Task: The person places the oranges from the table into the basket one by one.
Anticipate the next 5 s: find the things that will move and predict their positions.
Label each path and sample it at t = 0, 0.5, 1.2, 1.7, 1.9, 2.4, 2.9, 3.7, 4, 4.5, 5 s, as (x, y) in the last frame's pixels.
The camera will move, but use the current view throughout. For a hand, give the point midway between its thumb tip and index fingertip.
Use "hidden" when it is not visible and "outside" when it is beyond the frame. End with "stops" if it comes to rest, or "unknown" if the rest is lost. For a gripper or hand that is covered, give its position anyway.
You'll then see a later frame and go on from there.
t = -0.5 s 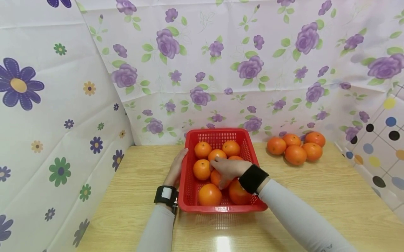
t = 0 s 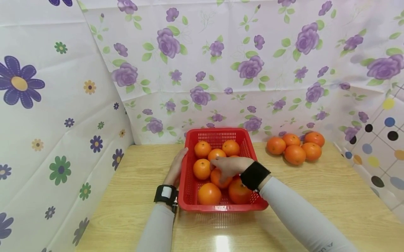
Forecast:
right hand: (214, 176) (214, 170) (227, 149) (242, 137) (245, 134) (256, 129) (260, 134) (263, 142) (262, 144) (259, 147) (257, 147)

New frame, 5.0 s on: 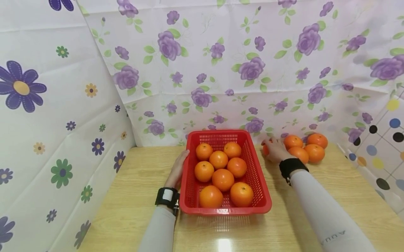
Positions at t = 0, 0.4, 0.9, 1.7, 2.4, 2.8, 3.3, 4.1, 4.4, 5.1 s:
orange: (271, 149) (269, 143) (261, 131) (242, 127) (226, 136) (223, 139) (222, 141) stops
right hand: (259, 148) (258, 144) (251, 132) (232, 129) (216, 137) (213, 140) (212, 142) (211, 141) (211, 140) (213, 133)

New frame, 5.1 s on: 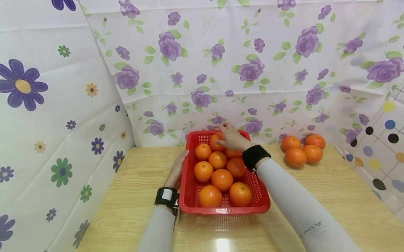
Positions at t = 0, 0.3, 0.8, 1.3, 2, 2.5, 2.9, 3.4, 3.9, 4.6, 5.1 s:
right hand: (213, 133) (219, 127) (236, 121) (254, 122) (279, 126) (285, 132) (286, 139) (285, 146) (284, 151) stops

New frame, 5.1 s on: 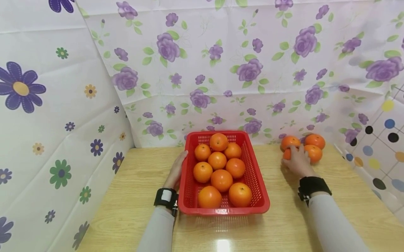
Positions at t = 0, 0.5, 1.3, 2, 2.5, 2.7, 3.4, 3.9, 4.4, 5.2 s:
orange: (293, 155) (291, 148) (284, 136) (272, 129) (262, 128) (256, 128) (235, 136) (219, 143) (211, 147) (203, 153)
right hand: (281, 153) (281, 146) (274, 133) (262, 127) (252, 126) (246, 128) (225, 135) (211, 143) (203, 150) (193, 154)

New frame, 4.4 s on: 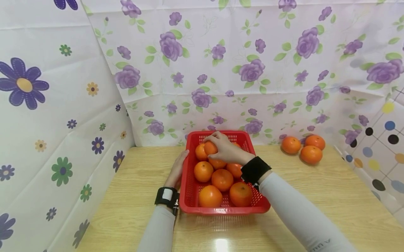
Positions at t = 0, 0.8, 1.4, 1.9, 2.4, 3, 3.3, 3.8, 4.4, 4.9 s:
orange: (213, 147) (204, 152) (200, 155) stops
right hand: (204, 149) (194, 153) (191, 155) (190, 155) (191, 154) (194, 146) (200, 140) (215, 131) (253, 117) (272, 118)

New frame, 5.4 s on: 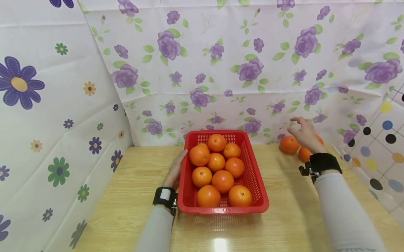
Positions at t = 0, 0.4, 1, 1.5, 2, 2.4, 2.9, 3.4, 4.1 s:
orange: (308, 154) (308, 154) (308, 154) (309, 152) (308, 152) (308, 152) (308, 152) (307, 145) (294, 131)
right hand: (284, 123) (295, 132) (300, 145) (298, 150) (298, 150) (298, 151) (297, 151) (297, 142) (284, 128)

